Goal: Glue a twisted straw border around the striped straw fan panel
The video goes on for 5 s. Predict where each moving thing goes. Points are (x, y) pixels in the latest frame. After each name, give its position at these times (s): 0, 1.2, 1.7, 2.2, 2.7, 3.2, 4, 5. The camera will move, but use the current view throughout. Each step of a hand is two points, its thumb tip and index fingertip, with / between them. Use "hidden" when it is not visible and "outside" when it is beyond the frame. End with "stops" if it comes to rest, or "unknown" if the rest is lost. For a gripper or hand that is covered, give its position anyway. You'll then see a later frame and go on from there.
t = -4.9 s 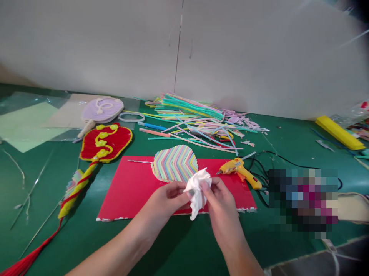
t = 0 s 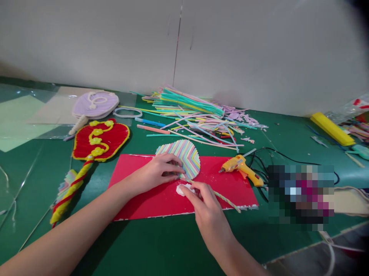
crumpled white tissue: (183, 189) (188, 187) (183, 199) (221, 192) (196, 195) (189, 179) (222, 186) (248, 127)
striped straw fan panel: (179, 159) (179, 157) (179, 158) (180, 157) (181, 153) (180, 153) (180, 153) (181, 150)
twisted pastel straw strand: (218, 195) (224, 195) (214, 191) (205, 183) (223, 175) (223, 179) (221, 174) (222, 166)
left hand: (179, 175)/(186, 175) (179, 174)/(186, 173) (180, 175)/(186, 174) (176, 175)/(185, 173) (173, 170)/(185, 165) (173, 171)/(184, 167) (172, 170)/(182, 165) (173, 166)/(182, 162)
right hand: (198, 198)/(180, 188) (200, 191)/(186, 183) (197, 203)/(178, 198) (224, 193)/(218, 188) (200, 194)/(200, 192) (192, 176)/(195, 179) (228, 185)/(231, 187) (246, 169)/(246, 167)

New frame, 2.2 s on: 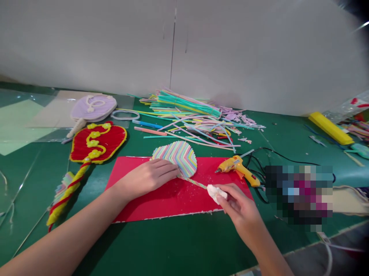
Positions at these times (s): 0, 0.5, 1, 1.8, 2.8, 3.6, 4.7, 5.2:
crumpled white tissue: (216, 193) (192, 196) (185, 181) (217, 187) (244, 128) stops
yellow hot glue gun: (237, 166) (237, 166) (237, 166) (237, 166) (237, 165) (247, 154) (235, 155) (235, 155)
twisted pastel straw strand: (200, 185) (218, 177) (218, 180) (216, 175) (218, 167) (211, 182) (196, 175) (195, 170)
left hand: (171, 177)/(181, 175) (168, 172)/(180, 167) (168, 173)/(180, 169) (168, 172)/(178, 167) (168, 168)/(177, 163) (179, 175)/(184, 170) (184, 165)/(189, 166) (184, 165)/(191, 164)
right hand: (218, 194)/(213, 189) (194, 196)/(196, 193) (187, 177)/(191, 181) (223, 186)/(227, 188) (242, 170)/(243, 168) (247, 161)/(250, 160) (202, 173)/(201, 176) (200, 166)/(199, 169)

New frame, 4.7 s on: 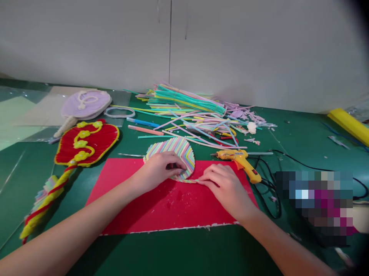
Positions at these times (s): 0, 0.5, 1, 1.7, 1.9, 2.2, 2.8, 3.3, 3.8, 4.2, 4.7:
twisted pastel straw strand: (194, 182) (193, 176) (194, 172) (194, 173) (194, 172) (192, 173) stops
left hand: (181, 170)/(186, 171) (181, 170)/(188, 168) (181, 170)/(189, 170) (187, 170)/(187, 170) (183, 164)/(185, 166) (180, 159)/(182, 161) (110, 118)/(113, 116) (116, 124)/(115, 124) (127, 129)/(126, 130) (134, 130)/(130, 135) (168, 182)/(177, 176)
right hand: (201, 180)/(200, 183) (198, 172)/(198, 175) (198, 170)/(193, 172) (199, 170)/(193, 174) (198, 170)/(193, 174) (200, 171)/(188, 170) stops

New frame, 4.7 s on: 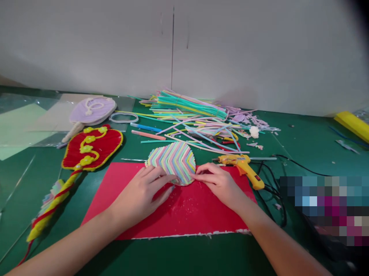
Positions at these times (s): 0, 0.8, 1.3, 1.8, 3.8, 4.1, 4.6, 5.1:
left hand: (170, 187)/(179, 181) (177, 186)/(185, 186) (181, 195)/(187, 197) unknown

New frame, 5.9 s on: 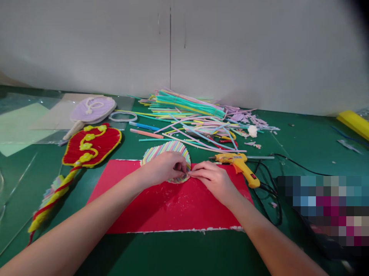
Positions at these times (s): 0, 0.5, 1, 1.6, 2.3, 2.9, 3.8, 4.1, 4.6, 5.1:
left hand: (183, 173)/(185, 174) (178, 174)/(184, 174) (177, 173)/(184, 176) (179, 173)/(183, 172) (179, 171)/(183, 172) (180, 171)/(183, 172) (135, 148)/(136, 148) (136, 151)/(135, 149) (133, 153)/(132, 150) (139, 157)/(139, 154)

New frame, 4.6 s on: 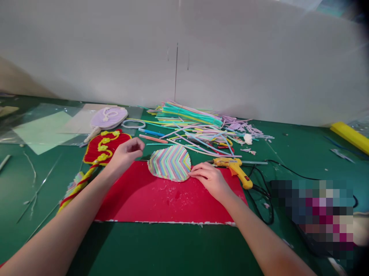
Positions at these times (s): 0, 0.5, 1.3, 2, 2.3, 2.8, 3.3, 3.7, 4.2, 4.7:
left hand: (143, 154)/(142, 151) (148, 157)/(148, 155) (169, 166)/(171, 169) (173, 172)/(174, 172) (173, 173)/(175, 173) (177, 174)/(175, 171) (175, 174)/(175, 171) (174, 176)/(175, 172) (179, 177)/(175, 171) (179, 174)/(175, 171)

